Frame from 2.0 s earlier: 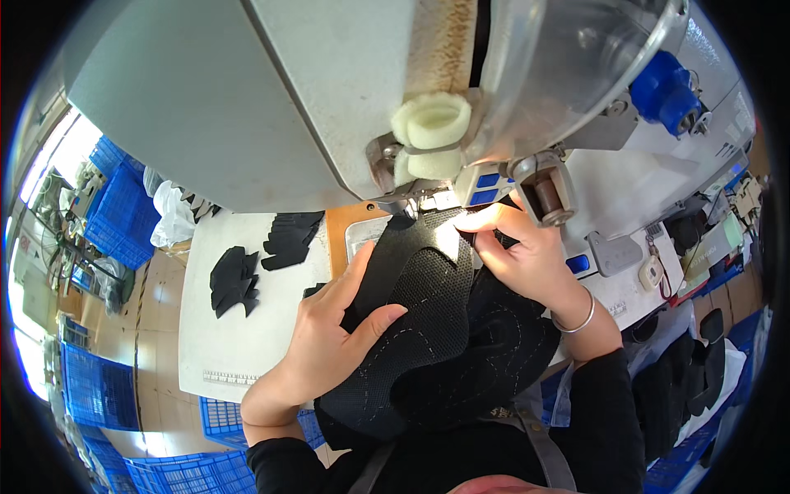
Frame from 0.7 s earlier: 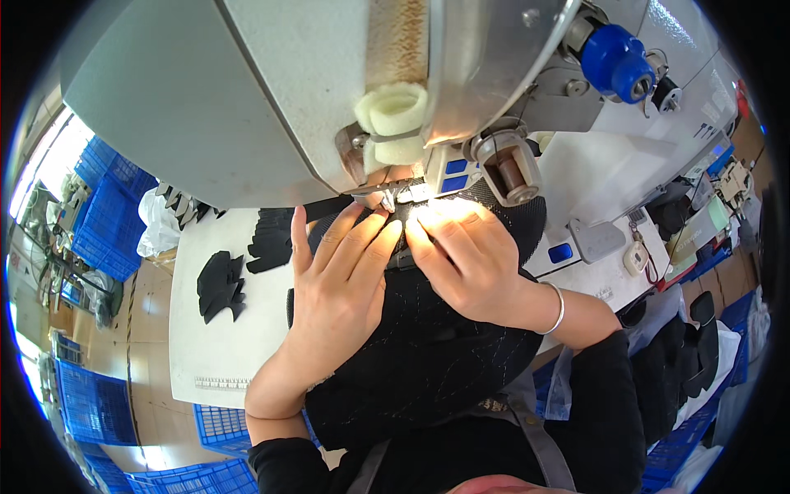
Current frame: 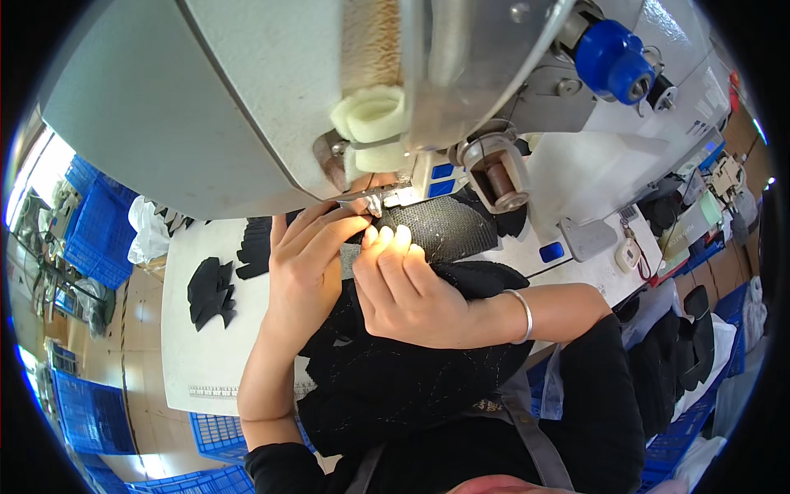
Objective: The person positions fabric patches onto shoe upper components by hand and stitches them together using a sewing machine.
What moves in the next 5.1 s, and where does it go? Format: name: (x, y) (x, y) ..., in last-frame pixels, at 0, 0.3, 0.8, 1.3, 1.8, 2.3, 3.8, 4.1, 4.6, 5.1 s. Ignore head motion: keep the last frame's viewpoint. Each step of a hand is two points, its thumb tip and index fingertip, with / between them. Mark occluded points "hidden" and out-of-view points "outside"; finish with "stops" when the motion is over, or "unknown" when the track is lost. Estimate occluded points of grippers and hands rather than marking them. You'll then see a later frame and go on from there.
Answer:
black mesh shoe upper: (426, 235) (423, 243) (413, 245) (397, 243) (370, 284) (363, 278) (387, 265) (382, 259) (378, 264) (348, 262)
black curved fabric patch: hidden hidden hidden hidden hidden (262, 250) (354, 307) (369, 296) (400, 282) (366, 264)
left hand: (343, 240)/(354, 225) (357, 247)/(363, 221) (370, 249)/(382, 220) (353, 243)/(356, 223) (328, 253)/(344, 251) (268, 273)/(258, 260) (373, 240)/(366, 247) (377, 231)/(381, 248) (387, 231)/(381, 216) (365, 229)/(348, 210)
right hand: (378, 272)/(379, 242) (400, 294)/(378, 266) (421, 292)/(422, 286) (401, 268)/(406, 268) (421, 266)/(412, 257) (438, 252)/(415, 236) (388, 307)/(389, 343) (407, 284)/(411, 320) (424, 239)/(431, 267) (407, 241)/(409, 270)

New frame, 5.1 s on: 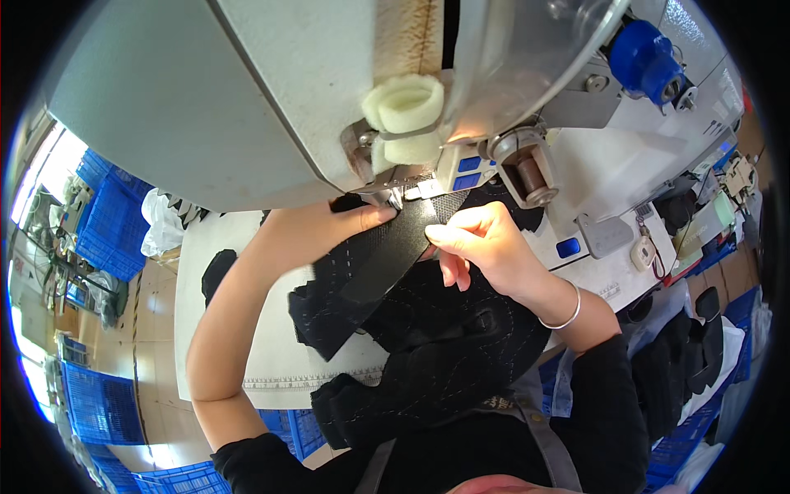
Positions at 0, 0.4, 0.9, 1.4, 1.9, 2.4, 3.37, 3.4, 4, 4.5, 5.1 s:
black mesh shoe upper: (370, 253) (392, 221) (416, 222) (385, 218) hidden hidden hidden hidden hidden hidden hidden
black mesh shoe upper: (444, 340) (444, 340) (444, 340) (444, 340) (444, 340) (444, 340) (414, 338) (415, 339) (421, 311) (406, 301) (408, 295)
black curved fabric patch: (389, 256) (410, 219) (342, 205) hidden hidden hidden hidden hidden hidden hidden hidden
black curved fabric patch: hidden hidden hidden hidden hidden (220, 301) (347, 286) (358, 285) (384, 241) (372, 229) (364, 213)
left hand: (388, 220)/(370, 202) (392, 272)/(405, 237) (369, 233)/(385, 224) (385, 255)/(397, 232) (351, 214)/(361, 202) (226, 310)/(216, 298) (310, 284)/(309, 271) (341, 284)/(333, 272) (383, 230)/(381, 212) (373, 203)/(363, 184) (369, 255)/(388, 231)
right hand: (431, 233)/(431, 263) (427, 264)/(439, 286) (469, 240)/(456, 224) (462, 236)/(441, 214) (484, 175)/(469, 138) (504, 216)/(502, 191) (453, 272)/(452, 259) (450, 273)/(448, 260) (450, 235)/(444, 199) (442, 208)/(456, 228) (438, 230)/(430, 193)

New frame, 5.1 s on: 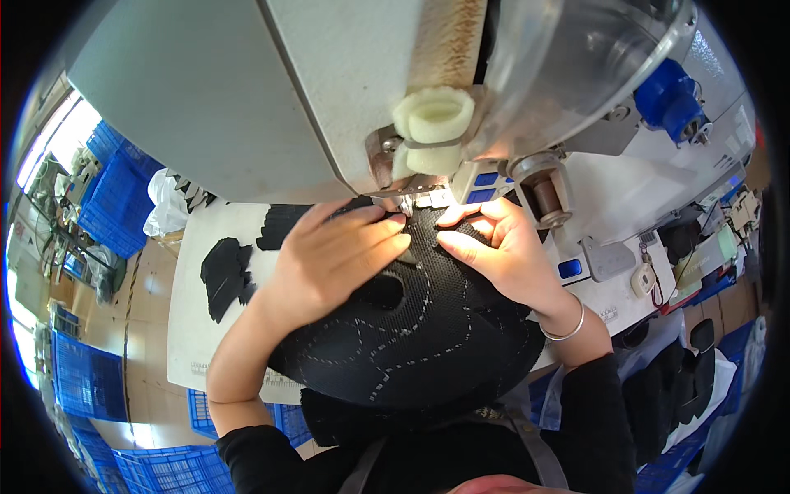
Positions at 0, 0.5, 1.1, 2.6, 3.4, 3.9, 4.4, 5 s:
black mesh shoe upper: (407, 303) (397, 285) (389, 306) (402, 275) (437, 231) (451, 247) (440, 242) (423, 243)
black curved fabric patch: (370, 216) (370, 230) (369, 247) (372, 221) hidden hidden hidden hidden
left hand: (372, 258)/(393, 236) (385, 272)/(405, 244) (376, 303)/(365, 227) (370, 289)/(364, 248) (375, 259)/(397, 229) (381, 241)/(386, 222) (401, 251)/(418, 217) (385, 251)/(396, 226)
right hand: (444, 240)/(438, 202) (443, 269)/(432, 232) (484, 251)/(462, 226) (465, 238)/(453, 219) (423, 264)/(425, 247) (393, 265)/(405, 234) (471, 291)/(447, 280) (433, 266)/(436, 260)

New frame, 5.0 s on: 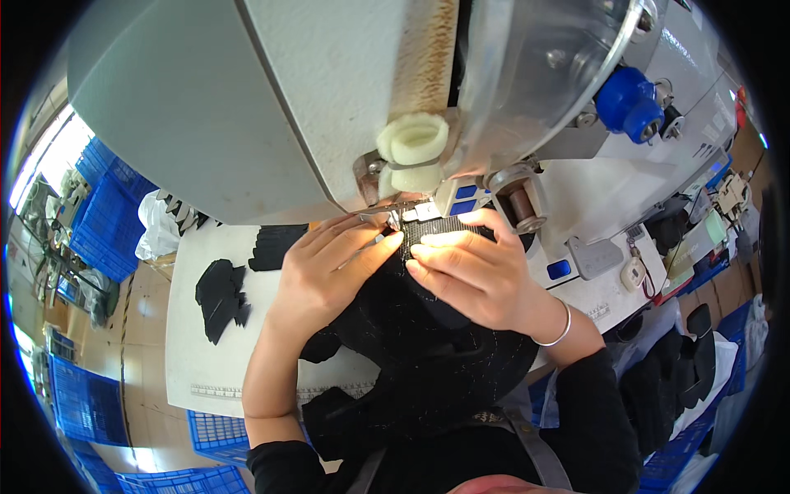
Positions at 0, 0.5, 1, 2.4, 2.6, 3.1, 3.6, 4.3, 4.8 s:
black mesh shoe upper: (413, 253) (386, 287) (375, 280) (416, 263) (402, 268) (397, 271) (392, 284) (381, 270) (375, 252)
black curved fabric patch: hidden hidden (275, 257) (392, 305) (381, 295) (367, 311) (412, 303) (398, 277) (378, 264)
left hand: (377, 263)/(387, 238) (333, 283)/(357, 253) (287, 273)/(286, 233) (392, 296)/(400, 271) (394, 283)/(377, 241) (397, 237)/(385, 255) (402, 238)/(404, 247) (398, 238)/(382, 227) (280, 281)/(277, 250)
right hand: (424, 274)/(426, 269) (439, 281)/(428, 269) (452, 259)/(427, 242) (416, 316)/(413, 324) (420, 305)/(426, 329) (411, 309)/(401, 334) (443, 266)/(451, 292) (434, 244)/(436, 273) (425, 255)/(435, 286)

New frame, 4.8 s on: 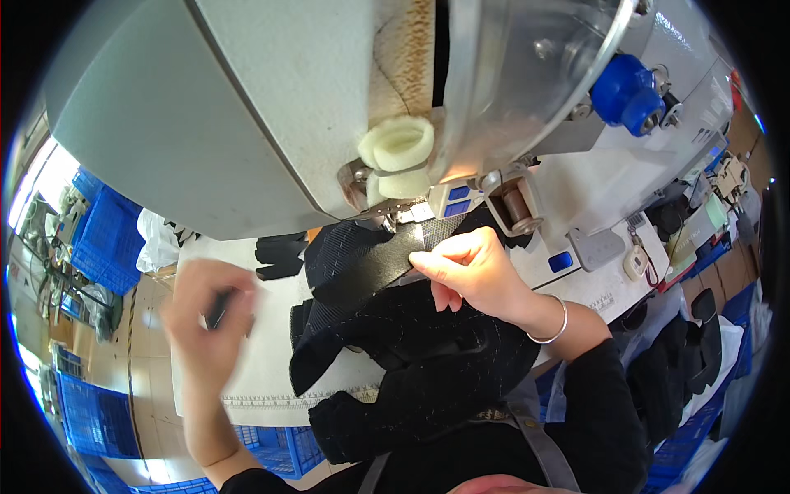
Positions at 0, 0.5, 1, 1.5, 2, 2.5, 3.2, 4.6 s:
black mesh shoe upper: (364, 259) (397, 245) (403, 248) (353, 255) hidden hidden hidden hidden
black mesh shoe upper: (432, 352) (432, 352) (432, 352) (432, 352) (432, 352) (432, 352) (387, 366) (387, 326)
black curved fabric patch: (368, 272) (335, 235) hidden hidden hidden hidden hidden hidden
black curved fabric patch: hidden hidden hidden hidden hidden hidden (208, 327) (365, 260)
left hand: (271, 295)/(265, 264) (358, 273)/(372, 252) (346, 248)/(362, 239) (368, 285)/(380, 263) (320, 232)/(332, 221) (254, 286)/(239, 285) (208, 331)/(204, 321) (360, 225)/(356, 208)
right hand: (415, 259)/(427, 290) (454, 249)/(444, 235) (445, 267)/(437, 253) (452, 270)/(441, 257) (460, 184)/(454, 161) (486, 268)/(479, 226) (468, 299)/(471, 279) (421, 245)/(422, 220)

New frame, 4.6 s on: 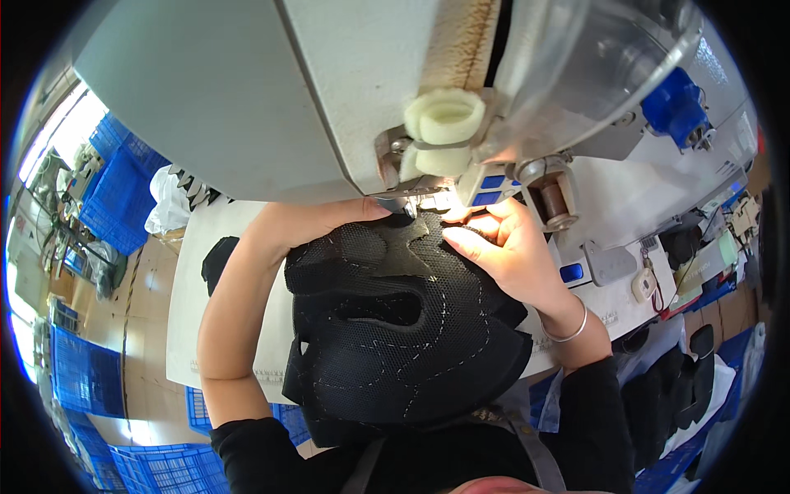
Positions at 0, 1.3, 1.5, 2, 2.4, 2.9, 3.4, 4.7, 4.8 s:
black mesh shoe upper: (407, 309) (401, 291) (408, 280) (385, 307) (416, 307) (406, 303) (419, 259) (445, 240) (443, 253)
black curved fabric patch: (389, 241) (389, 229) (415, 232) (372, 243) (394, 247) (379, 242) (361, 213) hidden hidden
left hand: (389, 205)/(386, 188) (361, 239)/(386, 221) (372, 267)/(393, 234) (380, 288)/(379, 222) (390, 309)/(370, 230) (375, 292)/(363, 223) (419, 289)/(419, 245) (389, 246)/(401, 219) (398, 252)/(414, 221)
right hand: (447, 234)/(451, 209) (446, 244)/(448, 219) (459, 285)/(466, 246) (481, 245)/(465, 230) (481, 225)/(467, 217) (476, 224)/(460, 217) (455, 248)/(450, 229) (448, 298)/(416, 262) (501, 308)/(458, 285)

